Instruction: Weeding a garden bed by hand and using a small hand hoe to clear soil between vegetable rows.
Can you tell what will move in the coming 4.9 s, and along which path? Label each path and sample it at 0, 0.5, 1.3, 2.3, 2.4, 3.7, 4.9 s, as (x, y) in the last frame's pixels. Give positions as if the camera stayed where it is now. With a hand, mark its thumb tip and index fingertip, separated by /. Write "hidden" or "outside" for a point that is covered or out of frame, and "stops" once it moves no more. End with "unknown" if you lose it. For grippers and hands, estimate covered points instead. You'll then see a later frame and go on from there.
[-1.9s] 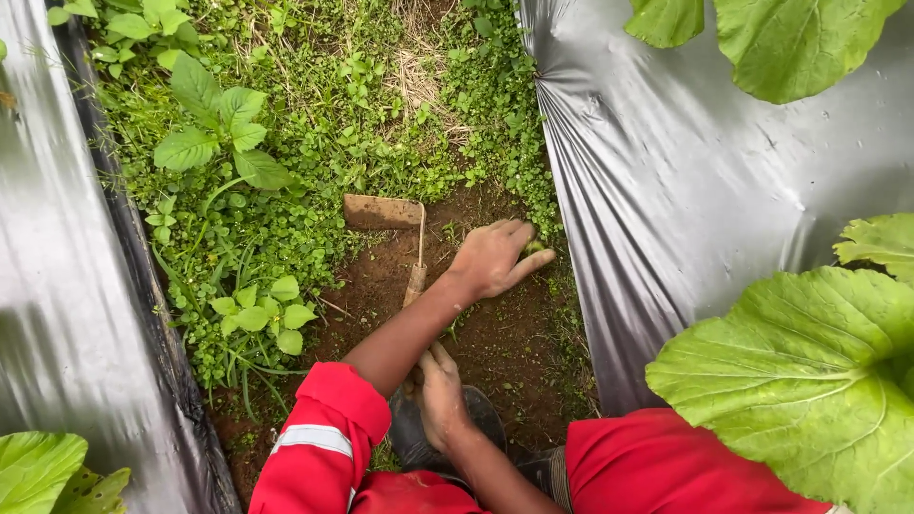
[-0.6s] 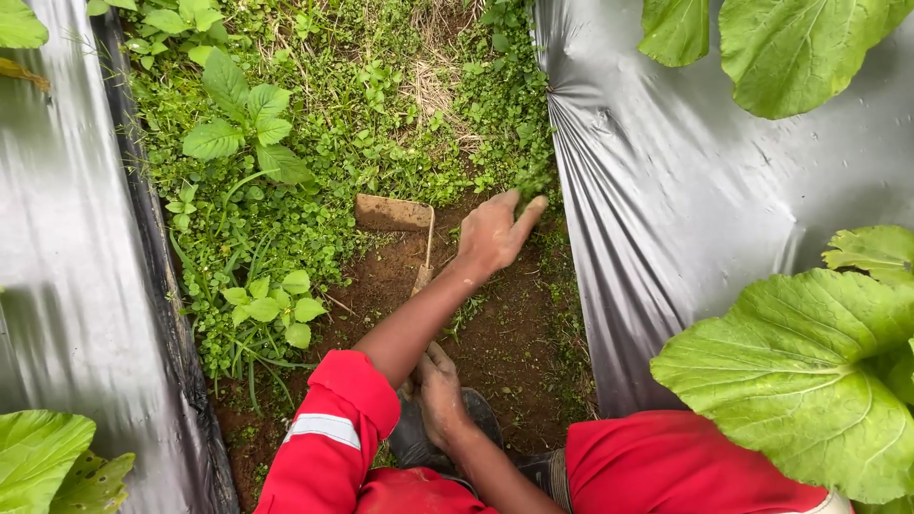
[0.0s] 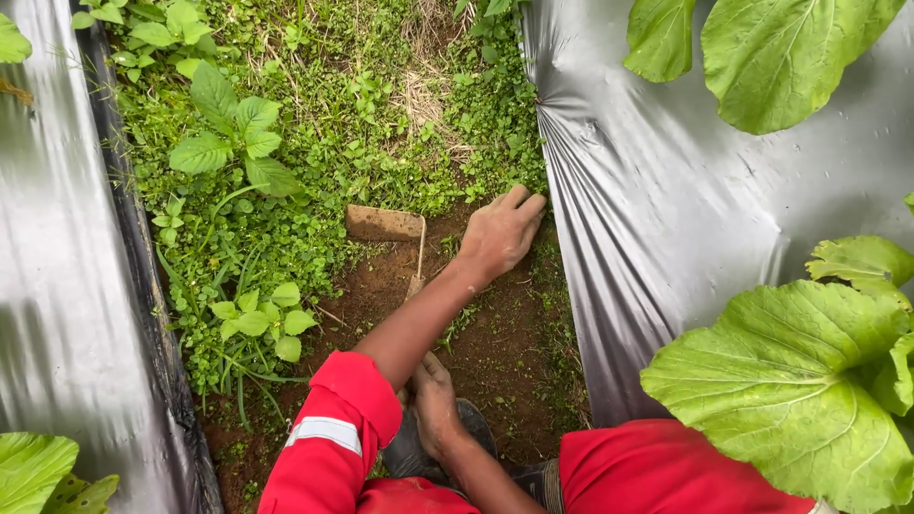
left hand: (541, 211)/(539, 215) (531, 188)/(518, 197) (513, 194)/(515, 218) (516, 195)/(513, 170) (479, 206)/(514, 188) (465, 205)/(479, 213) (490, 238)/(485, 246)
right hand: (405, 361)/(402, 363) (402, 359)/(402, 363) (405, 358)/(410, 368) (405, 356)/(404, 366) (405, 356)/(403, 364) (406, 353)/(403, 359) (460, 326)/(451, 331)

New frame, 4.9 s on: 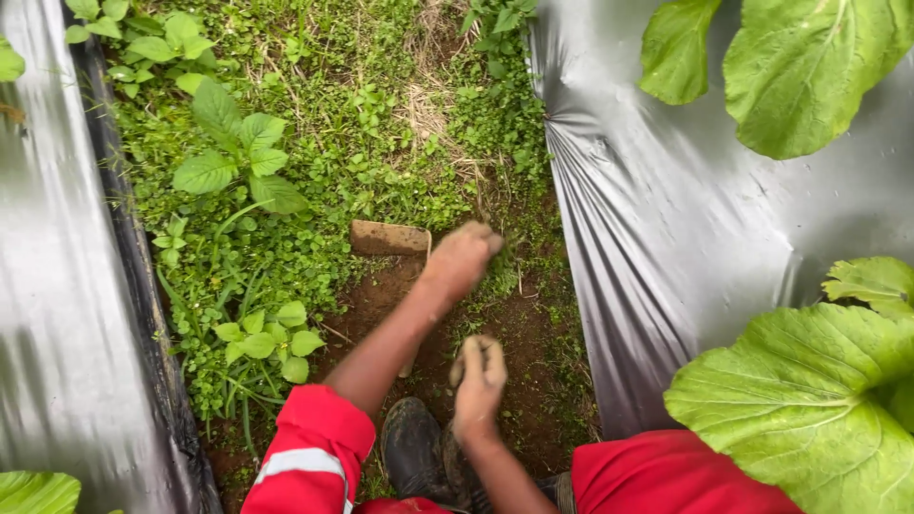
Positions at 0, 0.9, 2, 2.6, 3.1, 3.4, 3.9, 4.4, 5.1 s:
left hand: (498, 252)/(494, 260) (496, 343)/(494, 291) stops
right hand: (470, 342)/(462, 347) (520, 192)/(517, 189) (540, 173)/(540, 147) (528, 165)/(522, 140) (527, 157)/(527, 157) (532, 134)/(534, 135) (517, 133)/(524, 119) (495, 196)/(496, 190) (501, 227)/(502, 221)

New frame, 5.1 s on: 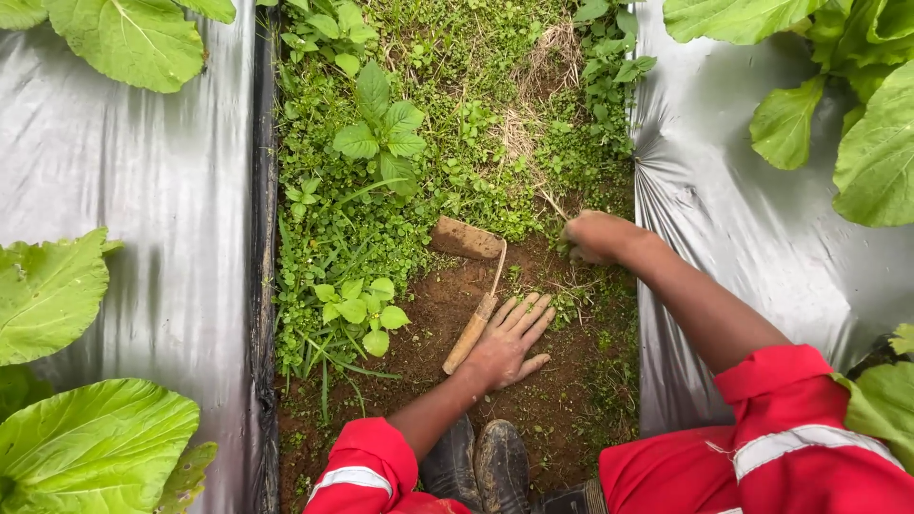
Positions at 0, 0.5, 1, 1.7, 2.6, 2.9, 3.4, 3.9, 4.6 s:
tuft of dry straw: hidden hidden hidden hidden (553, 204) (553, 204) (551, 195) (576, 273) (576, 273)
right hand: (572, 256)/(571, 251) (573, 188)/(571, 194) (585, 186)/(588, 167) (526, 250)/(551, 193) (594, 211)/(567, 193) (558, 235)/(559, 238) (558, 201)/(557, 198) (531, 202)/(530, 174) (527, 200)/(529, 183)

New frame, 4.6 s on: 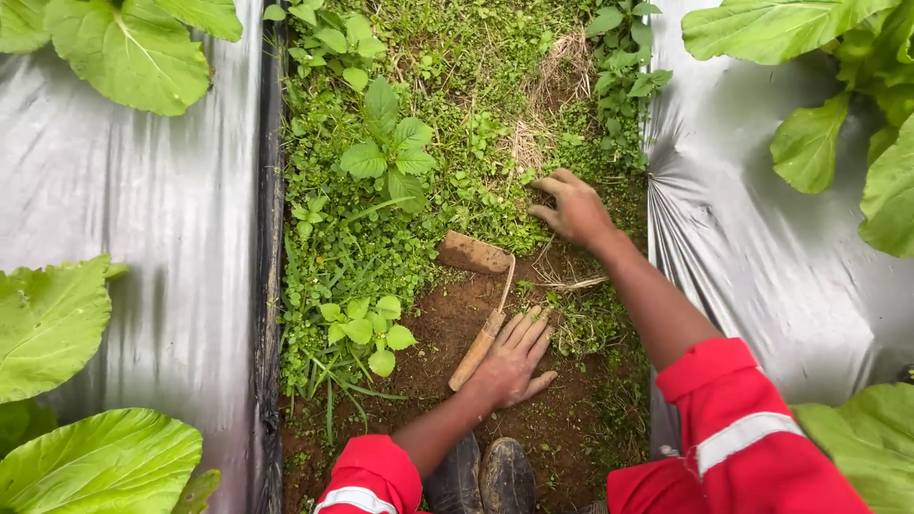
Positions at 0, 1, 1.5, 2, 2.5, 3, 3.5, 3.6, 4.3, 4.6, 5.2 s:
right hand: (529, 210)/(531, 191) (575, 252)/(571, 253) (555, 194)/(554, 198) (595, 175)/(589, 162) (593, 231)/(593, 239) (621, 170)/(617, 173) (607, 170)/(602, 167) (606, 176)/(602, 177) (594, 198)/(591, 195) (577, 297)/(581, 292) (547, 300)/(557, 284)

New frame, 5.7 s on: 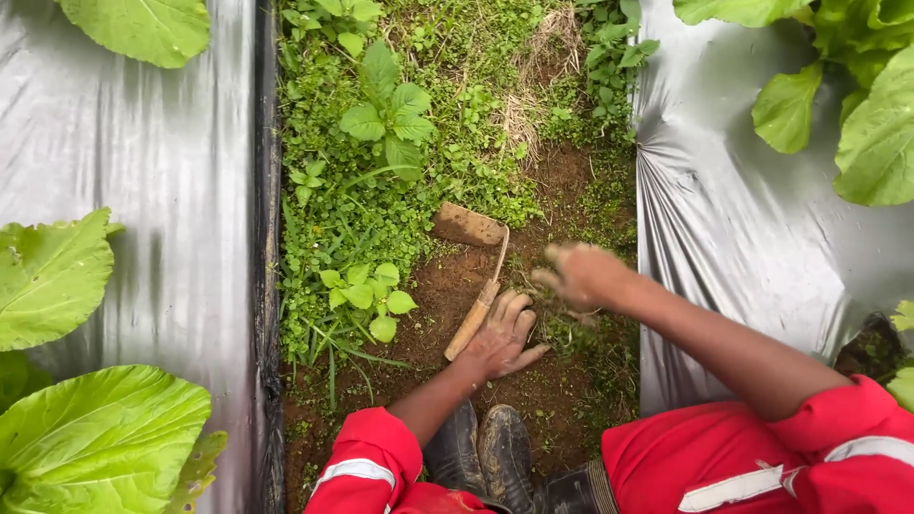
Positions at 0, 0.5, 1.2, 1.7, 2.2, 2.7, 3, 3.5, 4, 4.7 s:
small hand hoe with wooden handle: (497, 271) (497, 271) (497, 271) (497, 271) (489, 270) (482, 267) (466, 296) (481, 270) (468, 231) (581, 238)
clump of uprooted green weeds: (567, 323) (604, 325) (578, 352) (559, 343) (559, 343) (559, 343) (559, 343) (559, 343) (559, 343) (522, 325)
tuft of dry straw: hidden (586, 312) (564, 342) (559, 340) (559, 340) (559, 340) (559, 340) (559, 340) (559, 340) (522, 319)
left hand: (546, 348)/(532, 320) (572, 340)/(577, 298) (553, 377)/(539, 339) (515, 359)/(536, 331) (494, 309)/(474, 294) (492, 301)/(472, 302) (465, 330)/(445, 331) (488, 312)/(473, 298) (475, 263)/(445, 246) (527, 342)/(563, 326)
right hand: (529, 275)/(545, 262) (581, 209)/(579, 209) (578, 218)/(580, 225) (574, 241)/(560, 237) (547, 257)/(534, 256) (522, 259)/(527, 254) (532, 225)/(538, 191) (480, 244)/(475, 267) (446, 213)/(452, 242) (599, 209)/(585, 232)

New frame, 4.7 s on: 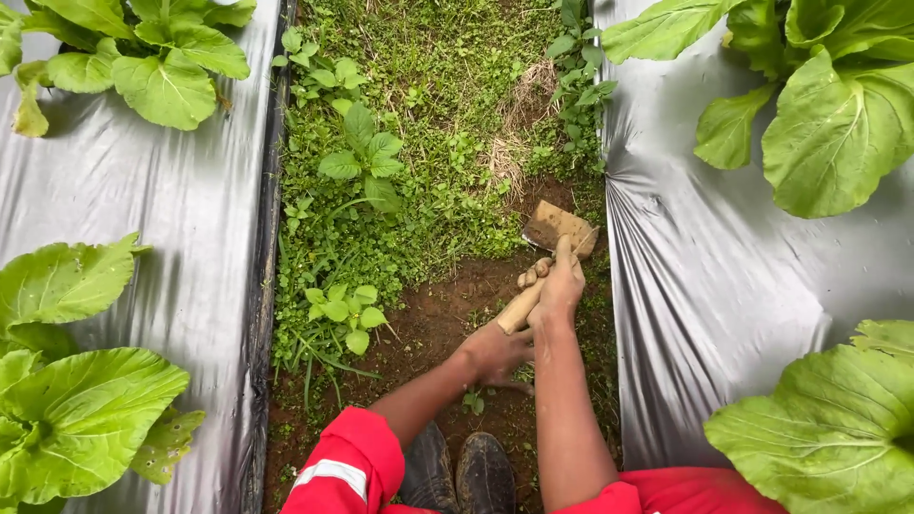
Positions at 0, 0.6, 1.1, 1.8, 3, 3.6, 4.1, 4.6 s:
small hand hoe with wooden handle: (557, 266) (552, 267) (540, 283) (527, 289) (525, 299) (538, 278) (535, 271) (538, 242)
clump of uprooted green weeds: (487, 346) (468, 335) hidden hidden hidden hidden (464, 334) (464, 334)
tuft of dry straw: (498, 343) (476, 329) hidden hidden hidden hidden (474, 321) (474, 321)
left hand: (516, 371)/(550, 356) (453, 323)/(479, 310) (483, 347)/(478, 337) (473, 353)/(474, 335) (470, 351)/(475, 334) (477, 354)/(479, 336) (480, 294)/(481, 271) (486, 280)/(499, 244)
right hand: (569, 237)/(558, 260) (562, 239)/(551, 257) (536, 269)/(528, 282) (521, 277)/(514, 290) (516, 285)/(513, 298) (528, 265)/(522, 275) (525, 261)/(525, 271) (524, 236)/(523, 243)

